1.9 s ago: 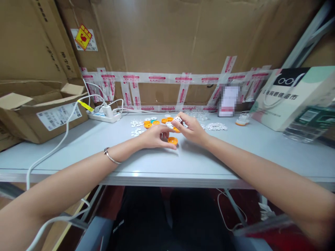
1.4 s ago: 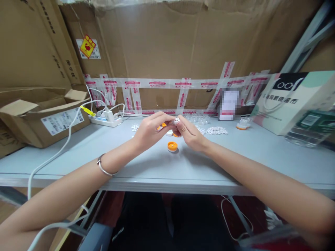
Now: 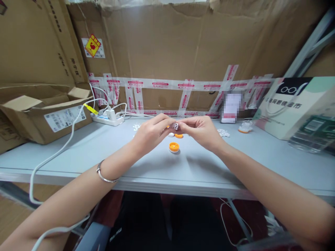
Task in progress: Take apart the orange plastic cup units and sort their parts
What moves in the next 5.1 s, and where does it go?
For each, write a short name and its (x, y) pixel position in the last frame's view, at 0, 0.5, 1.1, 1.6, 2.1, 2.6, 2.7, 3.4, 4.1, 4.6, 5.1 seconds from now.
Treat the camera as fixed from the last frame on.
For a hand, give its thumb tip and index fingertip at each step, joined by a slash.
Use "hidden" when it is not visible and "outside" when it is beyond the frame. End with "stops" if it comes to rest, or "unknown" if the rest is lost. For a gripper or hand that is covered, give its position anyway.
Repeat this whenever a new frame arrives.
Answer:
white basket holder stem: (175, 126) (175, 123) (177, 130) (176, 128) (178, 127) (177, 125) (177, 124) (172, 118) (177, 115) (176, 120) (177, 123)
small white basket flap: hidden hidden hidden hidden hidden (180, 126) (181, 125) (199, 119) hidden hidden hidden
left hand: (173, 128)/(177, 124) (173, 126)/(177, 123) (176, 130)/(176, 129) (173, 128)/(175, 128) (175, 128)/(177, 126) (178, 127)/(180, 123) (177, 125)/(178, 121) (171, 119)/(175, 116) (174, 120)/(179, 111) (174, 122)/(178, 119) (174, 125)/(178, 122)
right hand: (177, 125)/(172, 128) (178, 121)/(173, 122) (178, 128)/(174, 129) (178, 126)/(173, 125) (178, 126)/(175, 126) (179, 126)/(181, 128) (179, 125)/(183, 127) (197, 119)/(197, 121) (178, 116)/(179, 119) (178, 119)/(174, 119) (178, 120)/(174, 121)

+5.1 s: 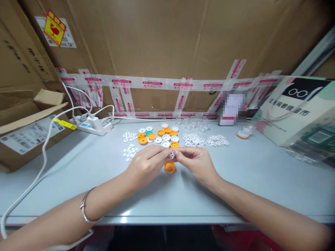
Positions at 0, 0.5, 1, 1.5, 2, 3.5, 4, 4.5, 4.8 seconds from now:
orange plastic cap: (170, 167) (170, 167) (170, 167) (170, 167) (170, 167) (183, 152) (175, 153) (173, 150) (173, 150)
white basket holder stem: (172, 155) (172, 151) (166, 143) (169, 149) (164, 146) hidden hidden hidden hidden
small white basket flap: (173, 155) (176, 151) (196, 134) hidden hidden hidden hidden hidden hidden
left hand: (168, 158)/(174, 154) (170, 156)/(174, 151) (164, 148)/(168, 140) (170, 151)/(172, 155) (164, 145)/(168, 147) (164, 174)/(169, 166) (162, 171)/(172, 162) (165, 169)/(166, 164) (167, 169)/(165, 167)
right hand: (173, 153)/(168, 151) (174, 150)/(175, 151) (196, 133)/(196, 134) (174, 148)/(170, 144) (215, 133)/(218, 135) (183, 157)/(180, 151) (177, 157)/(178, 149) (172, 168)/(173, 155) (169, 172)/(168, 166)

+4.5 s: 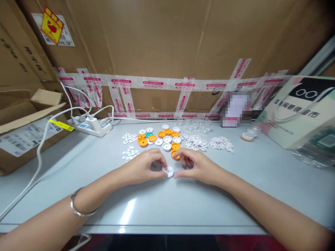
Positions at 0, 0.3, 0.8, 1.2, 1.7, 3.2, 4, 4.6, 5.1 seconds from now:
left hand: (167, 175)/(168, 169) (169, 174)/(166, 172) (170, 175)/(166, 173) (143, 155)/(142, 156) (160, 165)/(160, 158) (168, 174)/(168, 168) (138, 141)/(140, 141) (124, 145)/(126, 146) (143, 153)/(143, 155)
right hand: (174, 174)/(175, 159) (171, 178)/(170, 171) (170, 179)/(174, 173) (170, 179)/(173, 172) (168, 183)/(173, 171) (173, 167)/(171, 170) (172, 159)/(170, 156) (174, 161)/(172, 160) (172, 178)/(168, 165)

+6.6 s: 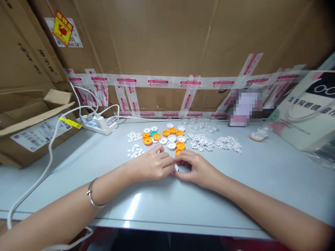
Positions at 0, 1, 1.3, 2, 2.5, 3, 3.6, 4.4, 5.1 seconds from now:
white round cap: (175, 168) (172, 168) (173, 169) (174, 170) (173, 169) (171, 168) (183, 149) (180, 141) (151, 129)
small white disc insert: hidden hidden hidden hidden hidden hidden (171, 171) (164, 151) (126, 128)
left hand: (171, 167)/(170, 168) (114, 141)/(113, 143) unknown
right hand: (174, 172)/(172, 166) (175, 174)/(174, 168) (175, 174)/(173, 168) (174, 174)/(173, 168) (177, 173)/(173, 168) (175, 175)/(173, 168) (185, 154)/(184, 146) (181, 145)/(181, 137) (148, 133)/(149, 129)

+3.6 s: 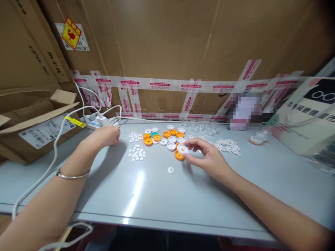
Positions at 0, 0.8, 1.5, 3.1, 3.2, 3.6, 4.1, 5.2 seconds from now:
white round cap: (183, 149) (180, 141) (153, 130) hidden hidden hidden hidden hidden
small white disc insert: (171, 170) (165, 151) (128, 128) hidden hidden hidden hidden hidden
clear plastic cup: hidden hidden hidden hidden hidden (178, 161) (173, 156) (170, 162)
white cup base cap: hidden hidden hidden hidden hidden (176, 165) (172, 160) (169, 167)
left hand: (114, 139)/(115, 142) (158, 151)/(163, 155) (128, 129)/(130, 126) (145, 130)/(148, 132) (148, 133)/(151, 134) (164, 174)/(168, 161) (177, 170)/(166, 167) (173, 176)/(170, 171)
right hand: (184, 154)/(184, 146) (181, 145)/(181, 138) (149, 133)/(150, 130) unknown

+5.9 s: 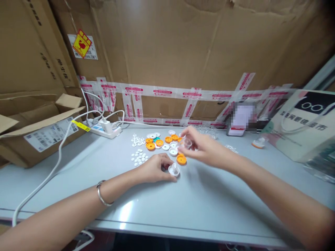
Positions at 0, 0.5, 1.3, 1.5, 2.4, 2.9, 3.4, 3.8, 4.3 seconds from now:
clear plastic cup: (187, 143) (204, 134) (204, 134) (204, 133) hidden hidden hidden hidden hidden
white basket insert: (175, 167) (175, 165) (175, 165) (175, 165) (175, 165) (174, 165) (174, 163) (174, 161) (182, 138)
left hand: (178, 181)/(177, 173) (178, 179)/(176, 173) (178, 179)/(176, 173) (178, 179)/(177, 173) (176, 179)/(179, 172) (177, 180)/(179, 171) (177, 176)/(173, 171) (177, 175)/(168, 172) (179, 178)/(178, 167)
right hand: (182, 148)/(182, 142) (203, 139)/(202, 133) stops

